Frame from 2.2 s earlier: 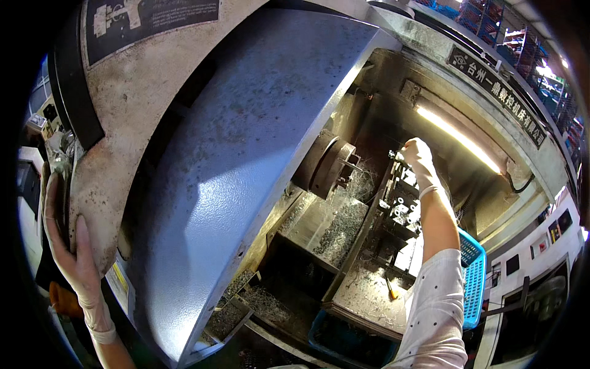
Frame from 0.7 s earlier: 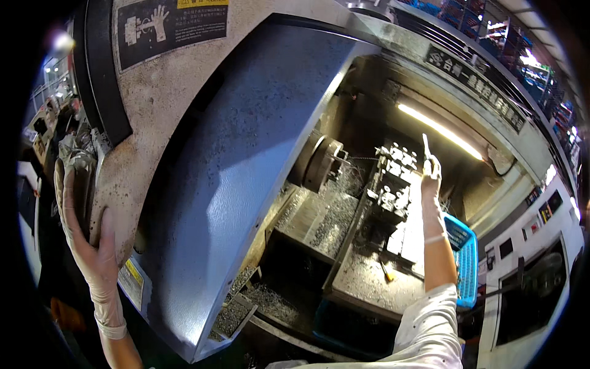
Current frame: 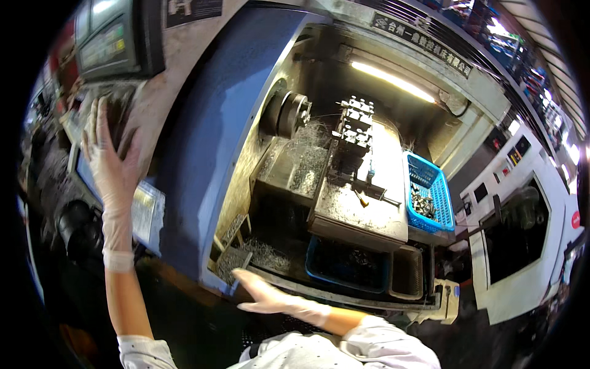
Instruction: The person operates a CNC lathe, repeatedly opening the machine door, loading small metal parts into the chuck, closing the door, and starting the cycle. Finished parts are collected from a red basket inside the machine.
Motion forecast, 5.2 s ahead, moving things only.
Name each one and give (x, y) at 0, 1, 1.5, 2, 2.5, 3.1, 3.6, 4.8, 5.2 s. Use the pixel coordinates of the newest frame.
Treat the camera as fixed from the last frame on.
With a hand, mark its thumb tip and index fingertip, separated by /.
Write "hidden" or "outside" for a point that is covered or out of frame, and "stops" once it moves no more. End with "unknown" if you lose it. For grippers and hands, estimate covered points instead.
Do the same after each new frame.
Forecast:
right hand: (245, 296)/(241, 268) (190, 322)/(190, 320) unknown

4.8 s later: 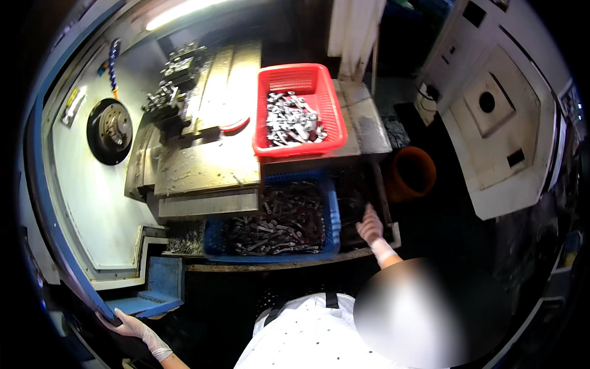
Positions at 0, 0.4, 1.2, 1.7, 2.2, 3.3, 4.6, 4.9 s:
air blow gun with hose: (365, 205) (204, 203) (152, 148) (145, 148) (367, 196) hidden hidden hidden
small metal lever part: hidden hidden hidden hidden hidden (216, 254) (138, 121) (139, 119)
left hand: (110, 312)/(96, 314) (125, 316)/(108, 318) (142, 310)/(125, 311) (136, 312)/(117, 312) (120, 315)/(103, 320) (129, 319)/(109, 322) unknown
right hand: (363, 218)/(367, 205) (205, 227)/(201, 214) (142, 152)/(142, 155) (140, 160)/(144, 164) (359, 207)/(369, 200) (225, 255)/(228, 260) (139, 139)/(139, 119) (139, 137)/(141, 113)

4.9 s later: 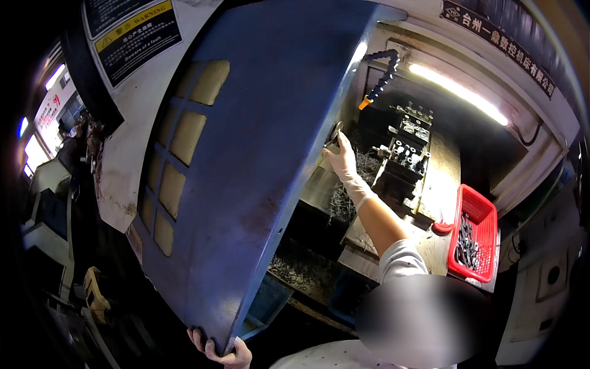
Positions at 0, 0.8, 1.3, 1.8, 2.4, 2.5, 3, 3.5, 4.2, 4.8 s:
left hand: (220, 341)/(199, 339) (91, 159)/(93, 138) (99, 181)/(88, 161) (135, 171)/(105, 154) outside (196, 368)/(198, 367) (132, 267)/(134, 263) (130, 307)/(133, 309) (107, 139)/(106, 134) (106, 119)/(103, 114)
right hand: (322, 151)/(338, 131) (336, 152)/(346, 139) (335, 152)/(340, 144) (276, 212)/(274, 204) (252, 313)/(261, 298) (224, 292)/(232, 278) (190, 246)/(197, 241) (169, 202)/(172, 202) (128, 139)/(128, 138) (159, 82)/(159, 84)

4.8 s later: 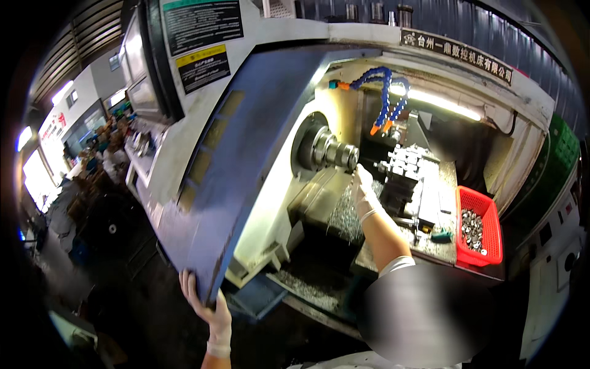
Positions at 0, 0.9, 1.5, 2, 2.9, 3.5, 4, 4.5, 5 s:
air blow gun with green trigger: hidden hidden hidden (448, 326) (350, 181) (462, 322) hidden hidden hidden
small round metal part: hidden hidden hidden hidden hidden hidden hidden (331, 284) (361, 156)
left hand: (211, 289)/(191, 275) (207, 301)/(184, 286) (194, 285)/(174, 272) (193, 284)/(170, 268) (216, 289)/(194, 273) (205, 277)/(179, 267) (195, 281)/(171, 268) (203, 290)/(176, 276) (209, 295)/(186, 286)
right hand: (356, 164)/(351, 169) (369, 162)/(365, 167) (482, 246)/(487, 239) (445, 336)/(446, 336) (360, 174)/(344, 183) (467, 316)/(463, 316) (394, 299)/(402, 293) (342, 281)/(339, 278) (353, 156)/(363, 156)

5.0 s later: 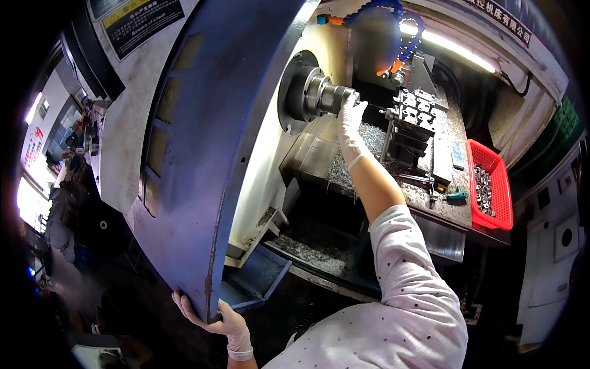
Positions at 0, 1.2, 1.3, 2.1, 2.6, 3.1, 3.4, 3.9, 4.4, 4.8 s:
left hand: (206, 298)/(178, 297) (92, 154)/(86, 128) (92, 152)/(84, 128) outside unknown
right hand: (347, 99)/(357, 99) (348, 99)/(360, 104) (349, 98)/(361, 103) (273, 356)/(270, 350) outside unknown

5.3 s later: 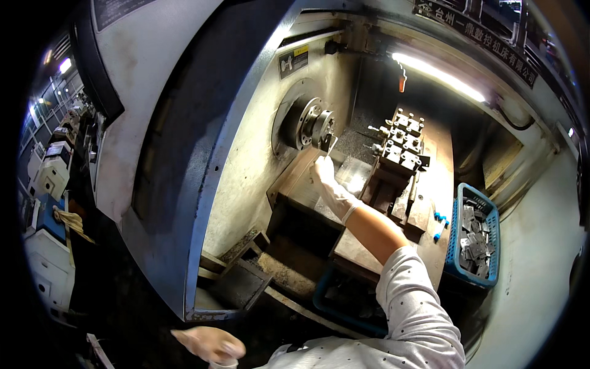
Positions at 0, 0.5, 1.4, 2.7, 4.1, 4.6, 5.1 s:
metal hex key: (330, 149) (330, 148) (327, 150) (331, 149) (352, 118) hidden hidden
left hand: (223, 345)/(200, 345) (321, 121)/(318, 109) (332, 111)/(331, 112) (327, 116)/(325, 111) (301, 194)/(303, 187) (307, 206)/(309, 201) (312, 213)/(316, 208)
right hand: (314, 157)/(313, 160) (312, 158)/(311, 162) (313, 161)/(312, 163) (327, 145)/(325, 149) (347, 128)/(340, 127) (330, 143)/(341, 125) (329, 141)/(336, 124)

